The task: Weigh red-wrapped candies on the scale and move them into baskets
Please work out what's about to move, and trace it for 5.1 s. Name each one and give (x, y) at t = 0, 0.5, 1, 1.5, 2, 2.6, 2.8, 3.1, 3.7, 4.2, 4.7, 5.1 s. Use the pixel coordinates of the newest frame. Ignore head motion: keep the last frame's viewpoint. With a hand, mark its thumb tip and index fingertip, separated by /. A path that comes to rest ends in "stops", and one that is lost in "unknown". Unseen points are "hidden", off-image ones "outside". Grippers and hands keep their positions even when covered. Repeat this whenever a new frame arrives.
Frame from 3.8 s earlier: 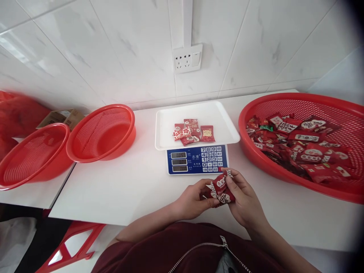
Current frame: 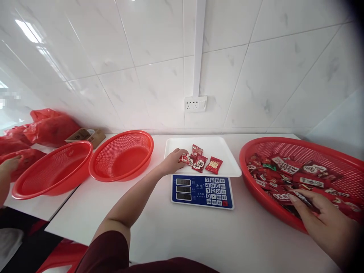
bunch of red candies with white lettering: (185, 159) (155, 141) (127, 162) stops
bunch of square red candy packets: (204, 161) (204, 161) (204, 161) (212, 160) (184, 145) (140, 157) stops
dark red packet with cream oval label: hidden hidden hidden hidden hidden hidden hidden hidden hidden hidden (217, 194) (197, 189)
small orange-red candy: hidden hidden hidden hidden hidden hidden hidden hidden hidden hidden (225, 176) (206, 174)
left hand: (185, 163)/(189, 155) (157, 144)/(155, 136) (176, 155)/(174, 143) (220, 166)/(214, 156) (186, 142)/(184, 137) (161, 164)/(158, 146) (188, 180)/(187, 164) (198, 198)/(198, 186) (196, 203)/(196, 193) (201, 205)/(203, 198) (216, 180)/(216, 168) (197, 176)/(201, 175)

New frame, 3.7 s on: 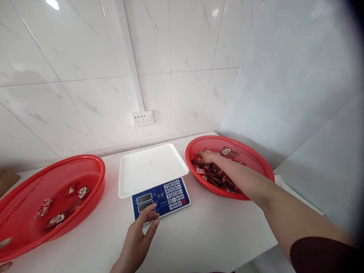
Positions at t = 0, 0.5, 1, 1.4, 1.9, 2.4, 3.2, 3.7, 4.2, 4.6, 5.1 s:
dark red packet with cream oval label: hidden hidden (171, 200) (155, 202) (136, 202) (133, 218) (149, 222) (154, 223) (153, 225) (152, 227) (150, 227)
small bright red candy: hidden hidden hidden (147, 188) (125, 189) (124, 203) (142, 204) (148, 205) (147, 206) (146, 209) (144, 210)
small orange-red candy: hidden hidden (177, 180) (162, 183) (160, 175) (153, 179) stops
small orange-red candy: hidden hidden hidden hidden (153, 165) (146, 168) stops
small orange-red candy: hidden hidden hidden hidden hidden (163, 157) (152, 166) stops
pinkish-red candy packet: hidden hidden hidden hidden hidden hidden hidden hidden hidden (199, 156) (164, 168)
small dark red candy: hidden hidden hidden hidden (137, 188) (136, 202) (153, 207) (160, 209) (158, 210) (158, 212) (156, 212)
left hand: (158, 218)/(157, 206) (162, 217)/(164, 208) (166, 187)/(168, 175) (153, 189)/(157, 187) (131, 191)/(136, 186) (130, 204)/(135, 198) (150, 209)/(151, 201) (156, 210)/(156, 200) (154, 212)/(154, 201) (154, 212)/(154, 202) (151, 215)/(151, 204)

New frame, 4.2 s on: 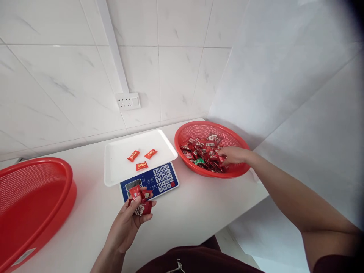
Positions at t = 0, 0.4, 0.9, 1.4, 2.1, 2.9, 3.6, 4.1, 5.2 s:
dark red packet with cream oval label: (142, 209) (141, 211) (139, 211) (142, 211) (143, 211) (140, 211) (142, 211) (141, 215) (159, 228)
small bright red candy: (135, 193) (135, 195) (132, 196) (136, 194) (138, 194) (134, 195) (136, 195) (134, 199) (164, 223)
pinkish-red candy packet: hidden (188, 141) (153, 155) stops
red packet with white picture: hidden hidden hidden hidden hidden hidden (213, 147) (177, 140) (139, 157)
red packet with dotted white edge: hidden hidden hidden hidden hidden hidden (218, 139) (183, 132) (173, 211)
left hand: (142, 197)/(142, 187) (142, 197)/(142, 188) (140, 200)/(139, 190) (143, 198)/(143, 189) (144, 198)/(145, 189) (143, 199)/(141, 189) (143, 198)/(142, 189) (140, 200)/(144, 195) (172, 230)/(174, 220)
right hand: (220, 166)/(225, 160) (186, 134)/(182, 134) (210, 155)/(209, 144) (215, 162)/(207, 153) (210, 148)/(211, 134) (219, 171)/(212, 163) (212, 148)/(210, 139) (176, 135)/(179, 138) (163, 220)/(169, 221)

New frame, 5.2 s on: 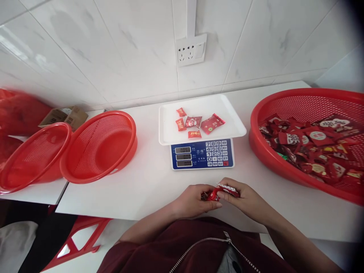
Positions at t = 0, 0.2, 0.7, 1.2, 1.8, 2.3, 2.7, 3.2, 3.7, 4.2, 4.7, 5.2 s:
dark red packet with cream oval label: (206, 196) (200, 185) (177, 140) (190, 173) (205, 190) (212, 191) (205, 180) (214, 179) (217, 180) (210, 186) (209, 188) (211, 183)
small bright red candy: (214, 195) (217, 181) (223, 180) (221, 182) (218, 192) (221, 187) (214, 176) (191, 145) (187, 131) stops
red packet with dotted white edge: (229, 190) (240, 177) (245, 178) (242, 178) (236, 184) (237, 177) (233, 172) (238, 175) (241, 178) (232, 182) (229, 182) (234, 180)
left hand: (223, 205)/(224, 196) (213, 188)/(214, 181) (183, 137)/(184, 131) (194, 175)/(190, 170) (211, 197)/(207, 173) (218, 198)/(211, 173) (215, 185)/(214, 176) (192, 148)/(193, 142) (193, 147)/(193, 140) (210, 189)/(209, 181) (209, 190)/(210, 182) (209, 186)/(207, 187)
right hand: (215, 192)/(219, 196) (225, 176)/(223, 182) (231, 178)/(231, 183) (230, 178)/(228, 184) (224, 185)/(218, 187) (223, 176)/(218, 180) (218, 173)/(215, 175) (225, 173)/(218, 174) (230, 177)/(221, 178) (221, 181)/(213, 181) (218, 181)/(211, 182) (221, 180)/(213, 178)

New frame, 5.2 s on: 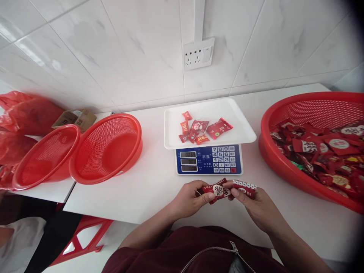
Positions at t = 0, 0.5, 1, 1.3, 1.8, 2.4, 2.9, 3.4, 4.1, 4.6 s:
left hand: (215, 194)/(213, 194) (216, 195)/(213, 204) (209, 184)/(208, 186) (215, 191)/(208, 192) (215, 192)/(208, 193) (208, 183)/(206, 190) (209, 185)/(205, 192) (210, 186)/(206, 194) (213, 191)/(207, 193) (216, 195)/(207, 185)
right hand: (228, 188)/(220, 186) (225, 191)/(216, 189) (233, 187)/(221, 184) (234, 188)/(221, 184) (236, 186)/(222, 185) (235, 185)/(221, 184) (231, 186)/(218, 185) (229, 191)/(215, 187) (230, 189)/(217, 187) (232, 189)/(217, 187)

